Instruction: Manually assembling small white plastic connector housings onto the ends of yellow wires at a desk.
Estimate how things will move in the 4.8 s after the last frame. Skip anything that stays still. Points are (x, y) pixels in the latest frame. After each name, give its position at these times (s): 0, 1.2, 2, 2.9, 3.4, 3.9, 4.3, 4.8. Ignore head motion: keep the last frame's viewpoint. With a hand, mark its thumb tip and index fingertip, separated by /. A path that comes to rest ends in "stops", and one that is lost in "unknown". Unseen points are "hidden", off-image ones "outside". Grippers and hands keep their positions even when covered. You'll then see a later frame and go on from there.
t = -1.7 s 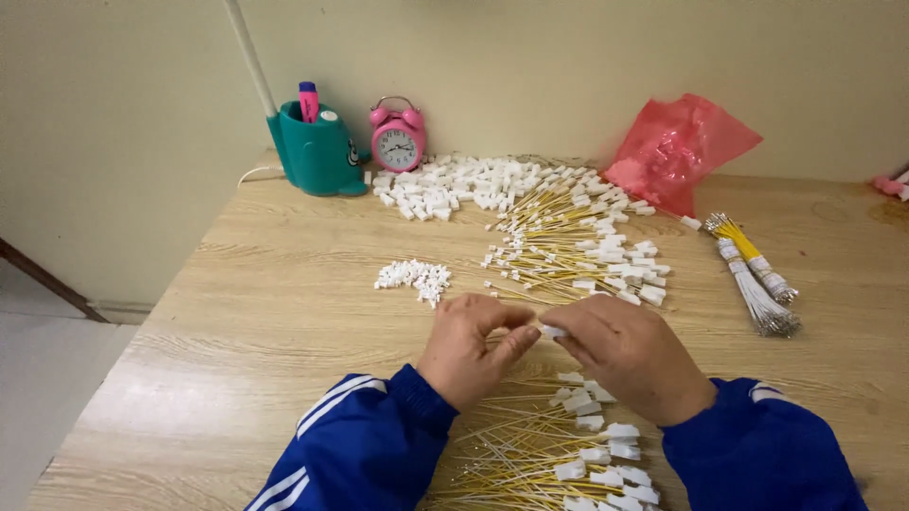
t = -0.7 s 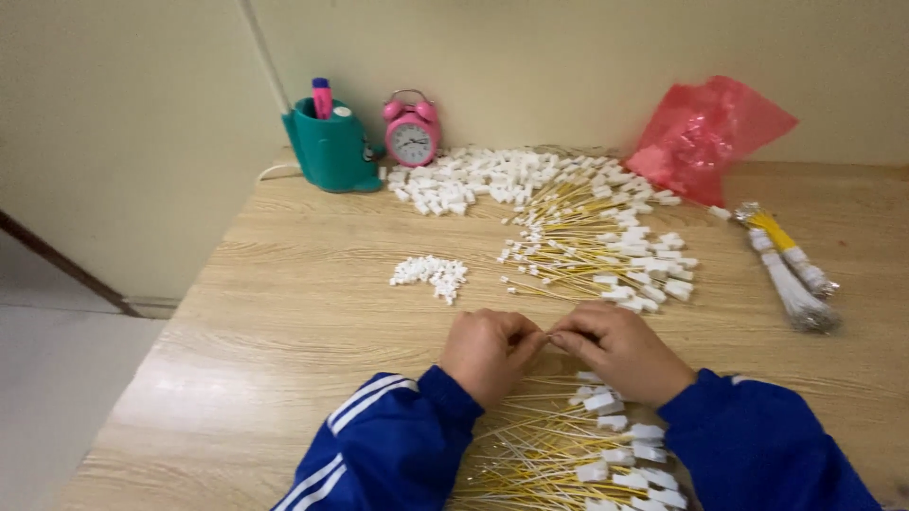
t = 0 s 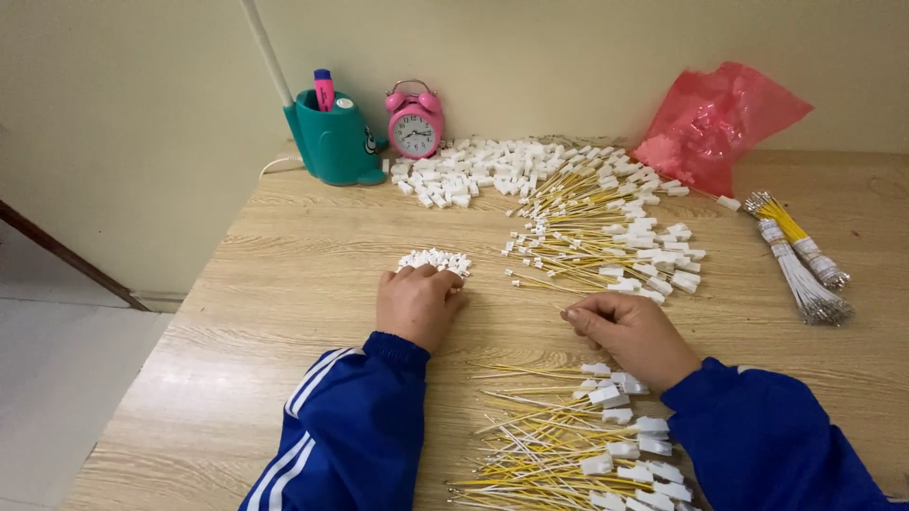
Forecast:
left hand: (459, 297)/(456, 286) (441, 298)/(447, 291) (534, 321)/(537, 306) (541, 324)/(543, 310) stops
right hand: (573, 314)/(568, 324) (566, 333)/(562, 331) (570, 324)/(565, 322) (573, 326)/(569, 338) (571, 325)/(569, 333) (571, 328)/(569, 329) (572, 328)/(571, 326) (575, 321)/(572, 328)

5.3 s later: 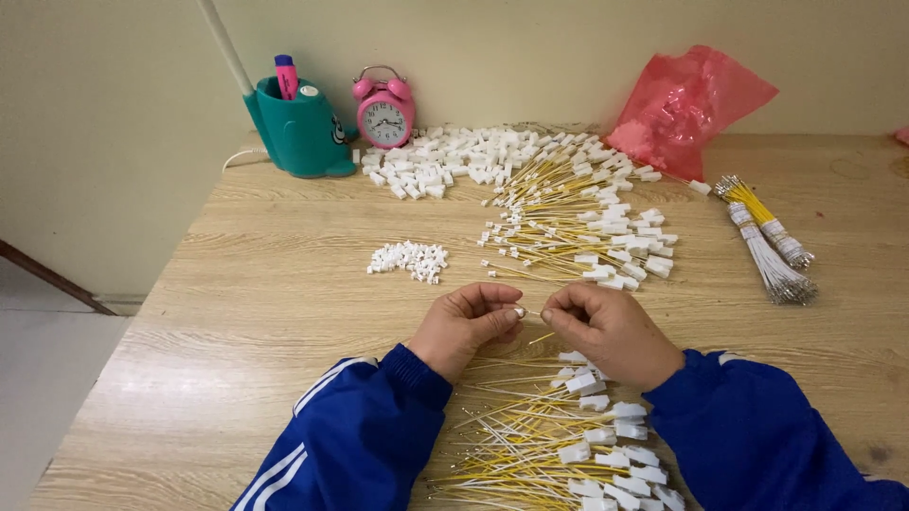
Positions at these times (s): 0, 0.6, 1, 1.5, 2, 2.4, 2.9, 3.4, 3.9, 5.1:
yellow and white wire pair with connector: (558, 325) (559, 326) (558, 326) (559, 328) (558, 330) (552, 320) (548, 315) (553, 309) (554, 309) (549, 284)
small white connector housing: (518, 312) (519, 314) (518, 315) (521, 317) (525, 319) (518, 310) (512, 300) (519, 305) (520, 305) (495, 284)
left hand: (519, 317)/(518, 297) (521, 318)/(518, 297) (519, 319)/(518, 300) (523, 323)/(519, 297) (525, 323)/(520, 295) (517, 311)/(516, 289) (508, 301)/(504, 282) (518, 310)/(514, 290) (518, 309)/(515, 289) (494, 291)/(490, 268)
right hand: (548, 313)/(549, 323) (549, 314)/(550, 324) (547, 315)/(549, 324) (547, 319)/(549, 325) (540, 319)/(540, 324) (541, 315)/(537, 320) (533, 321)/(535, 323) (541, 309)/(544, 312) (544, 305)/(542, 312) (573, 287)/(569, 279)

